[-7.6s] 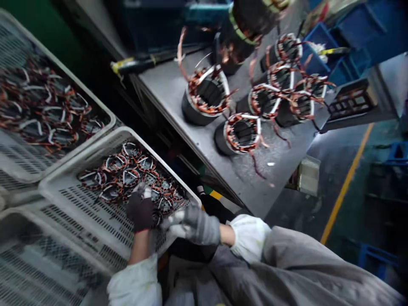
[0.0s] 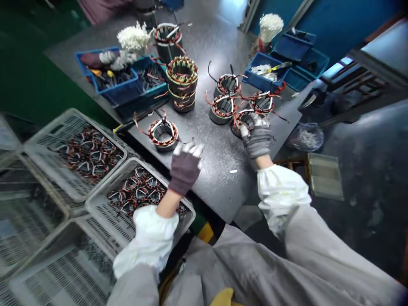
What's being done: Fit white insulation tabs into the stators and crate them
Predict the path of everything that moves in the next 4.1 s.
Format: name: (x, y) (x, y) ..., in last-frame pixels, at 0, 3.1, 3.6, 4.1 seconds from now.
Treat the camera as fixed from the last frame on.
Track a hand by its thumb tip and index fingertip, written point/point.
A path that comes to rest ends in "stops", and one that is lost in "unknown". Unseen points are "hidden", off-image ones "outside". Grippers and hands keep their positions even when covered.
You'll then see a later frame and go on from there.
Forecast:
copper-wound stator: (261, 105) (261, 105) (261, 106) (219, 162)
right hand: (240, 127)/(243, 123) (152, 243)/(148, 239) (253, 107)/(258, 103) (239, 96)/(236, 99)

